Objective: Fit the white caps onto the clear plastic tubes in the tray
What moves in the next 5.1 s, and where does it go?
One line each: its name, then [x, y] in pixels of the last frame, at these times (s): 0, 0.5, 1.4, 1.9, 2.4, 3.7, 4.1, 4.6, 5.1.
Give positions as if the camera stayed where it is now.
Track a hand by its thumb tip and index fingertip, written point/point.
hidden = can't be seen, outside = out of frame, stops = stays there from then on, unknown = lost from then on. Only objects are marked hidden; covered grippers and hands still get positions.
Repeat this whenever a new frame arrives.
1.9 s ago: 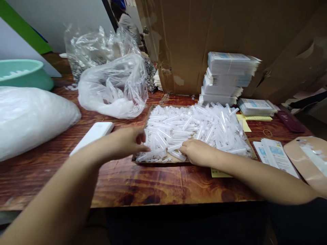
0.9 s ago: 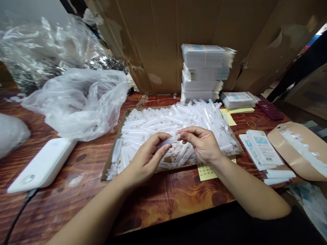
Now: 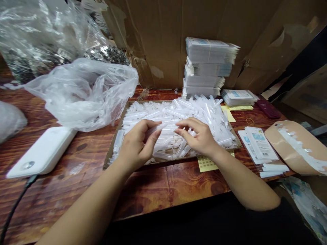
clear plastic tube: [157, 127] [158, 130] [166, 138] [168, 141] [170, 140] [216, 111] hidden hidden hidden
clear plastic tube: hidden hidden hidden hidden hidden hidden hidden [158, 134] [167, 136]
left hand: [161, 133]/[161, 129] [162, 132]/[162, 128] [170, 140]/[167, 138] [169, 144]/[165, 143] [170, 143]/[165, 145] unknown
right hand: [174, 133]/[173, 135] [176, 135]/[172, 135] [173, 139]/[174, 134] [174, 139]/[181, 141] [172, 141]/[179, 143] [211, 110]/[212, 108] [188, 129]/[187, 132] [178, 141]/[173, 142] [174, 136]/[177, 133]

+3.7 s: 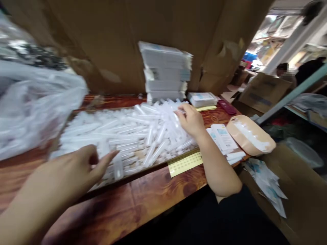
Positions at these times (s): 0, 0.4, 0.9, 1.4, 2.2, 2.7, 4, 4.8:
clear plastic tube: hidden hidden [109, 148] [121, 149] [124, 152] [125, 151] [119, 148] [125, 153]
small white cap: hidden hidden hidden [125, 145] [131, 149] [129, 148] [132, 143] hidden
right hand: [175, 113]/[176, 112] [151, 137]/[151, 139] [140, 151]/[136, 154] [127, 148]/[131, 144] [127, 147]/[137, 148] [125, 146]/[131, 147] [132, 147]/[127, 146] [129, 150]/[139, 153]

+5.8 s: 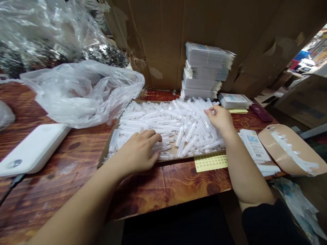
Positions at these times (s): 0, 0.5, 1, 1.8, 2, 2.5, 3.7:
clear plastic tube: hidden hidden hidden [166, 136] [165, 135] [163, 125] [165, 131]
clear plastic tube: hidden hidden [151, 129] [157, 136] [155, 135] [151, 126] [145, 132]
small white cap: hidden hidden hidden [170, 132] [169, 133] [170, 122] [174, 129]
left hand: [157, 150]/[159, 146] [154, 146]/[157, 144] [154, 131]/[155, 131] [162, 139]/[163, 139] [161, 139]/[162, 139] [158, 131]/[154, 131] [162, 135]/[159, 136]
right hand: [206, 110]/[209, 110] [168, 151]/[166, 158] [169, 145]/[165, 147] [168, 129]/[170, 131] [168, 132]/[170, 135] [169, 126]/[167, 130] [171, 133]/[170, 133]

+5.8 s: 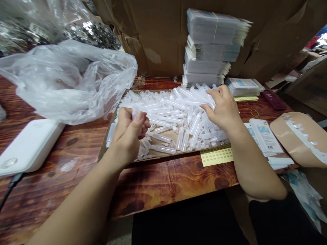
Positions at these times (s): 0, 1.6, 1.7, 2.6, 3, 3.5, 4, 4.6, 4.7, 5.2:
clear plastic tube: hidden [141, 121] [141, 122] [142, 129] [147, 126] [161, 126] [162, 129] [165, 125] [166, 125] [167, 132]
right hand: [201, 104]/[202, 99] [178, 128]/[178, 127] [179, 132]/[180, 129] [168, 143]/[168, 150] [168, 133]/[165, 137] [167, 121]/[167, 122] [168, 125]/[168, 127] [179, 112]/[183, 105] [174, 120]/[181, 115] [168, 135]/[170, 130]

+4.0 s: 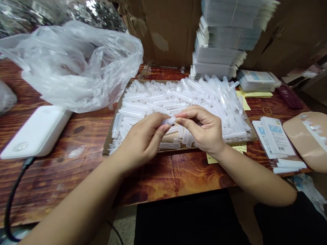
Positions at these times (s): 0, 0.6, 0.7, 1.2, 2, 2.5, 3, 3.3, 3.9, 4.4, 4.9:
clear plastic tube: [168, 122] [171, 117] [173, 118] [173, 126] [173, 126] [183, 127] [220, 86] hidden hidden hidden hidden
left hand: [169, 125]/[172, 125] [170, 120]/[175, 123] [171, 121]/[174, 124] [172, 128]/[172, 135] [174, 130]/[171, 137] [172, 130]/[179, 119] [159, 136]/[158, 137] [154, 133]/[157, 132] [132, 142]/[146, 134] [146, 141]/[160, 131] [154, 119]/[157, 114]
right hand: [175, 118]/[174, 120] [188, 105]/[193, 97] [182, 112]/[189, 108] [175, 128]/[177, 123] [175, 128]/[183, 131] [179, 110]/[192, 131] [215, 84]/[221, 85] [196, 103]/[200, 104] [161, 142]/[159, 146] [164, 138]/[160, 138] [187, 121]/[181, 121]

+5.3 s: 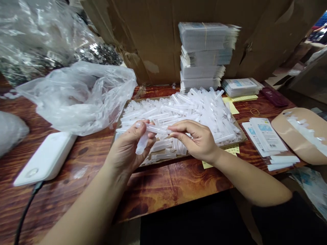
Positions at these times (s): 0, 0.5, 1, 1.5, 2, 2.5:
clear plastic tube: [142, 142] [140, 161] [145, 159] [135, 156] [137, 155] [142, 160]
clear plastic tube: [156, 130] [160, 132] [155, 134] [137, 127] [156, 125] [156, 130]
left hand: [152, 125]/[145, 124] [156, 133]/[156, 132] [157, 134]/[153, 132] [144, 123]/[138, 128] [148, 122]/[144, 128] [156, 128]/[153, 130]
right hand: [171, 135]/[166, 133] [174, 136]/[172, 138] [164, 136]/[169, 141] [166, 147]/[166, 150] [175, 126]/[170, 126] [164, 134]/[171, 136]

